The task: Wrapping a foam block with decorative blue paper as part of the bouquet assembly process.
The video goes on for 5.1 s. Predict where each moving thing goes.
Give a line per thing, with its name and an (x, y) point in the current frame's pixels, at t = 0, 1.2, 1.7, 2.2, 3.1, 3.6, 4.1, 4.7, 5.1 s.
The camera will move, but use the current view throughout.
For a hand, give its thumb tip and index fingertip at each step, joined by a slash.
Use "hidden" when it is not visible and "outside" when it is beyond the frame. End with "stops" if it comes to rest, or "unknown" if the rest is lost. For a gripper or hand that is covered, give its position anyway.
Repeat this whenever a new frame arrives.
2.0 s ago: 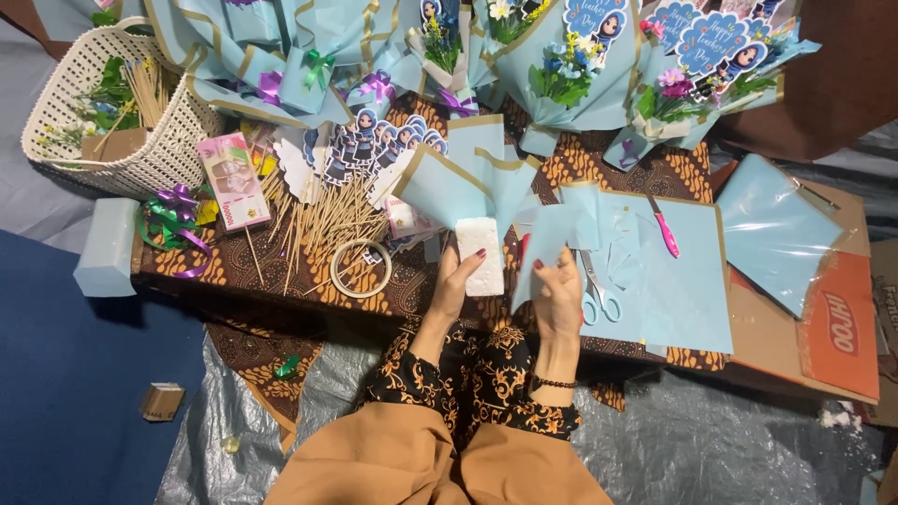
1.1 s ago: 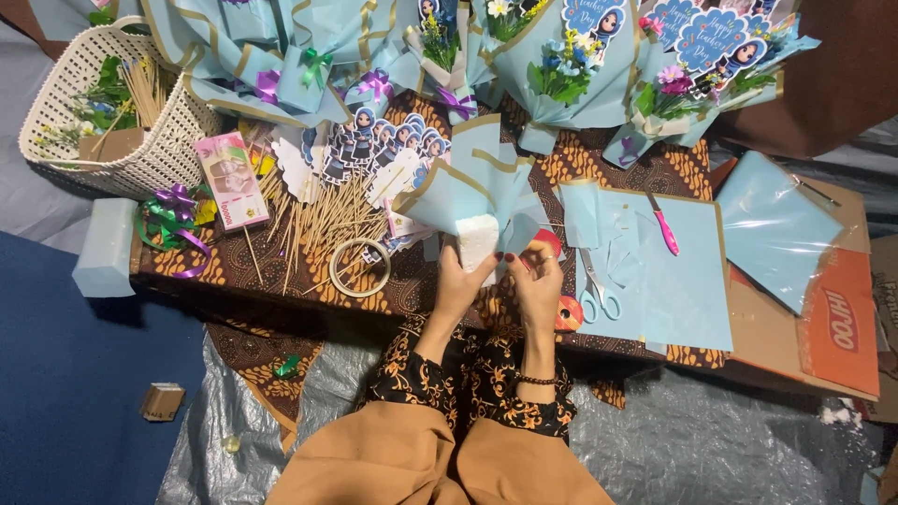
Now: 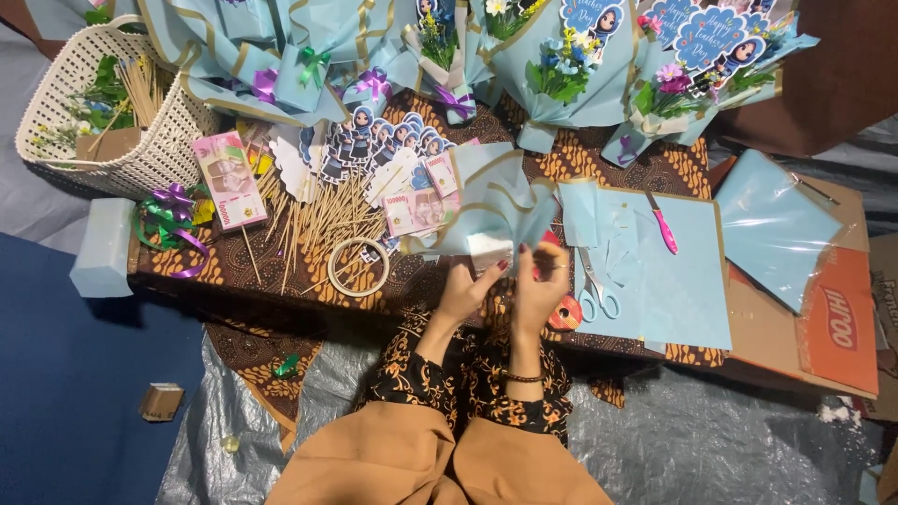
white foam block with blue paper wrap: (481, 224) (458, 217) (456, 219) (470, 211) (468, 214) (473, 218) stops
folded blue gold-edged paper sheet: (530, 224) (501, 214) (496, 216) (516, 215) (514, 217) (518, 221) stops
left hand: (506, 271)/(503, 246) (488, 262)/(478, 231) (489, 267)/(473, 230) (500, 263)/(483, 229) (509, 273)/(491, 237) (506, 278)/(491, 243) stops
right hand: (519, 247)/(532, 245) (495, 259)/(505, 250) (493, 263)/(503, 253) (505, 257)/(511, 252) (502, 258)/(507, 256) (503, 259)/(510, 252) (501, 264)/(509, 251) (499, 270)/(517, 234) (500, 270)/(519, 233)

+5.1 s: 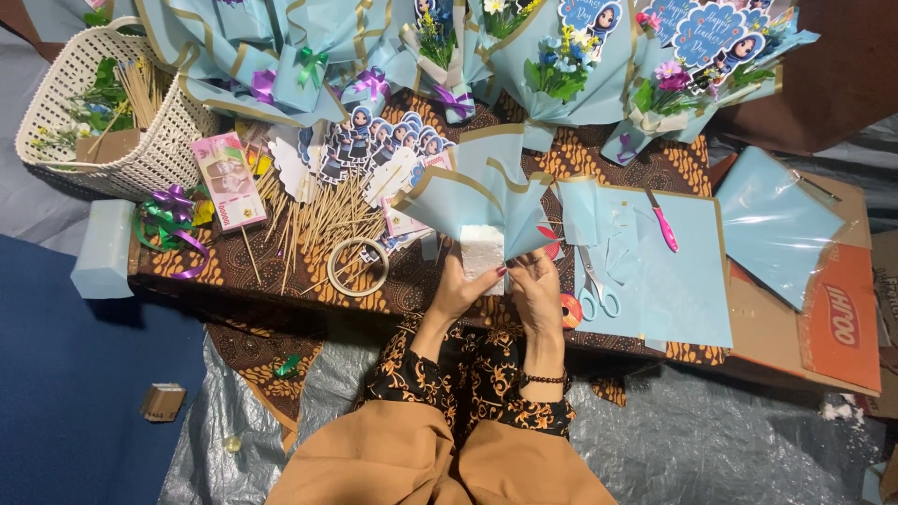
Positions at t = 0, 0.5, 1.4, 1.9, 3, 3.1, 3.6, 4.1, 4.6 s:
folded blue gold-edged paper sheet: (522, 223) (522, 223) (544, 238) (520, 236) (497, 251) (501, 252) (503, 249) (502, 247) (491, 241)
left hand: (507, 279)/(494, 241) (506, 280)/(492, 243) (500, 264)/(466, 242) (482, 236)/(471, 225) (481, 249)/(487, 243) (484, 249)/(488, 246) (493, 252)/(489, 251) (489, 252)/(490, 250) (478, 254)/(478, 245)
right hand: (503, 269)/(522, 232) (503, 270)/(521, 235) (534, 250)/(544, 243) (506, 250)/(533, 233) (497, 253)/(503, 254) (504, 254)/(509, 254) (501, 253)/(513, 251) (504, 253)/(518, 250) (491, 267)/(498, 244)

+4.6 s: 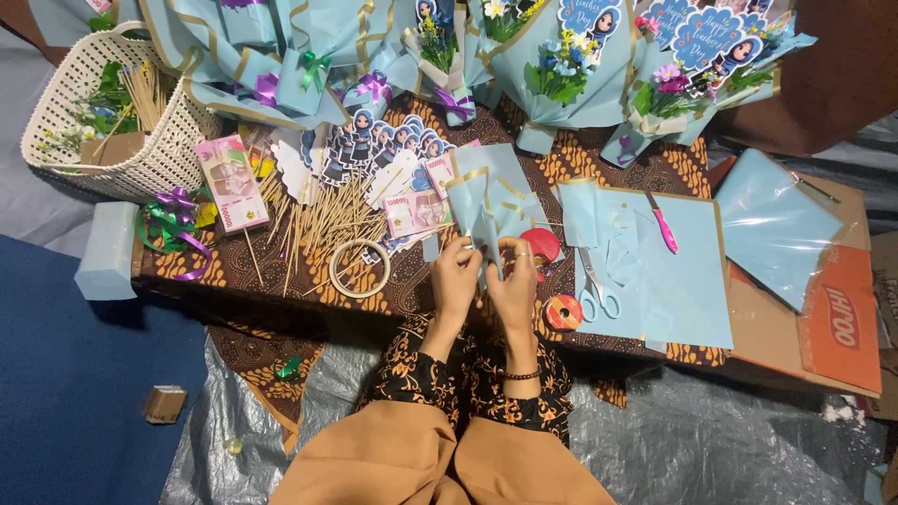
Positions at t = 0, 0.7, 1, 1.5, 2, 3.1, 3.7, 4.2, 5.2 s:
folded blue gold-edged paper sheet: (490, 241) (485, 241) (496, 242) (482, 242) (492, 243) (495, 245) (535, 242) (515, 227) (509, 231)
left hand: (477, 254)/(477, 245) (471, 251)/(470, 241) (482, 253)/(482, 247) (474, 254)/(475, 240) (480, 251)/(484, 240) (489, 248)/(488, 242) (483, 270)/(454, 239) (492, 270)/(468, 234) (508, 244)/(462, 221)
right hand: (490, 267)/(497, 244) (479, 266)/(491, 242) (496, 265)/(505, 252) (492, 266)/(490, 247) (499, 252)/(506, 242) (497, 257)/(503, 244) (540, 252)/(543, 247) (512, 253)/(518, 240) (508, 252)/(510, 244)

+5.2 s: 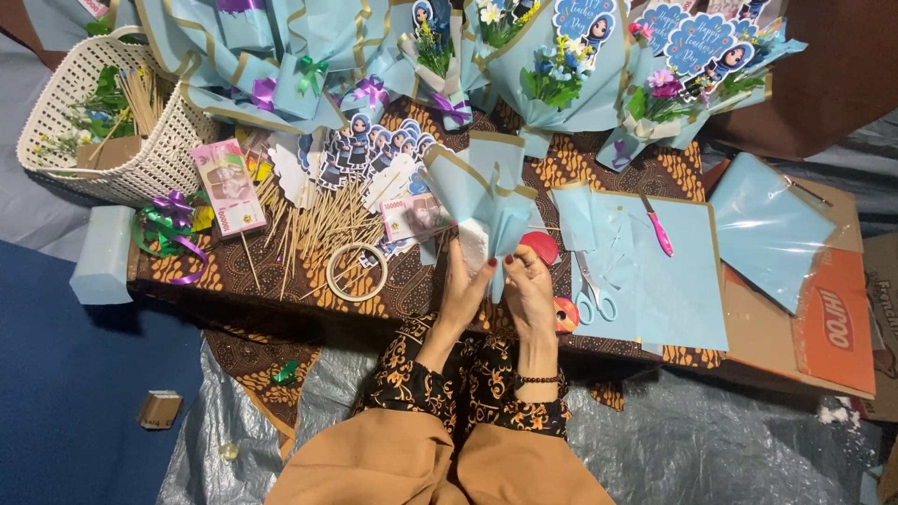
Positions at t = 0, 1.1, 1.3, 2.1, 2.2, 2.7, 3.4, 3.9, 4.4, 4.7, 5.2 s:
left hand: (507, 246)/(462, 224) (498, 273)/(470, 232) (493, 277)/(468, 236) (475, 261)/(443, 230) (475, 260)/(444, 229) (482, 260)/(450, 230) stops
right hand: (507, 254)/(509, 246) (504, 267)/(508, 249) (498, 264)/(503, 250) (528, 259)/(526, 248) (530, 259)/(525, 249) (529, 247)/(527, 250) (524, 244)/(525, 245) (482, 258)/(491, 255) (489, 254)/(498, 254) (487, 253)/(495, 255) (510, 250)/(543, 230)

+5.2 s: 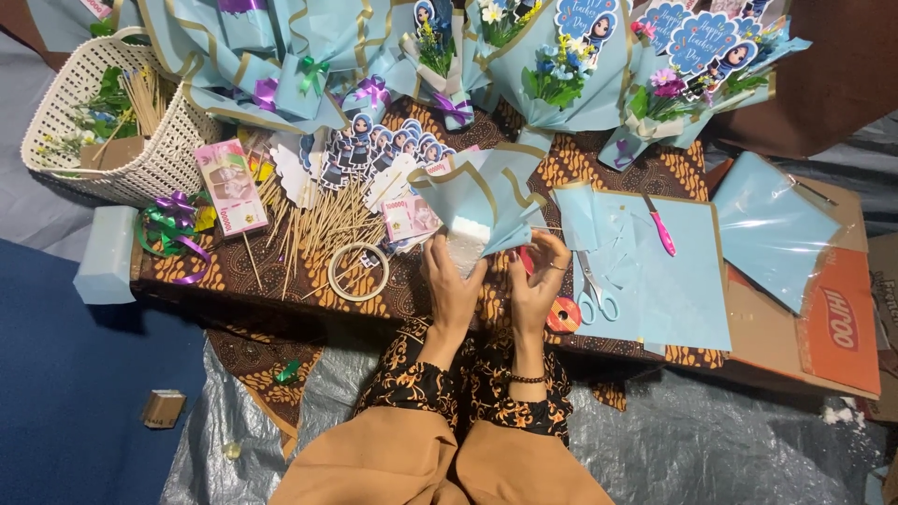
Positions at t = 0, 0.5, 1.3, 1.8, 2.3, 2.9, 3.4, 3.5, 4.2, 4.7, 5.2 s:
white foam block with blue paper wrap: (473, 213) (466, 212) (460, 212) (461, 212) (439, 206) (416, 206) (430, 203) (433, 204) (434, 205) (439, 206) (463, 216)
folded blue gold-edged paper sheet: (511, 230) (508, 230) (502, 228) (502, 226) (479, 216) (452, 222) (466, 226) (468, 227) (469, 227) (479, 226) (510, 234)
left hand: (482, 258)/(452, 233) (479, 256)/(446, 233) (471, 256)/(440, 232) (470, 254)/(441, 230) (465, 252)/(435, 230) (469, 231)/(426, 229) (476, 244)/(436, 223) (474, 244)/(438, 223) (478, 246)/(441, 220) (487, 249)/(445, 219) (478, 265)/(446, 227)
right hand: (509, 252)/(541, 233) (526, 257)/(527, 247) (521, 253)/(521, 248) (540, 250)/(549, 238) (531, 257)/(533, 241) (513, 253)/(512, 242) (479, 260)/(483, 245) (479, 260)/(482, 244) (475, 262)/(485, 244) (475, 267)/(481, 248) (513, 258)/(516, 246)

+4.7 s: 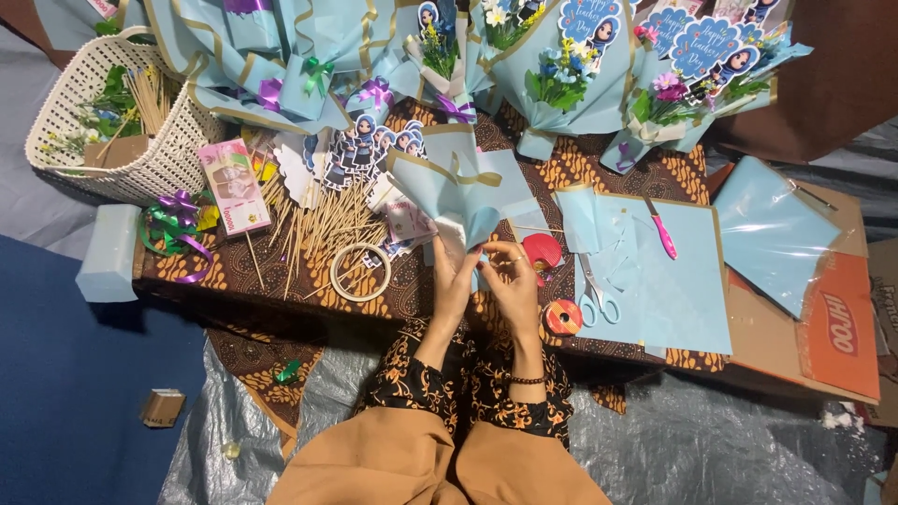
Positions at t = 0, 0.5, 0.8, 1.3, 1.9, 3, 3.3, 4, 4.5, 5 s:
white foam block with blue paper wrap: (442, 205) (466, 216) (460, 214) (469, 215) (460, 216) (472, 215) (472, 215) (463, 213) (464, 214) (457, 212)
folded blue gold-edged paper sheet: (481, 226) (512, 234) (504, 231) (511, 232) (504, 236) (513, 230) (513, 230) (502, 227) (503, 228) (496, 225)
right hand: (477, 266)/(483, 247) (515, 258)/(518, 246) (495, 259)/(512, 236) (477, 261)/(513, 229) (493, 261)/(509, 237) (480, 254)/(495, 245) (481, 255)/(495, 254) (481, 268)/(494, 248) (479, 257)/(489, 246) (494, 266)/(500, 243)

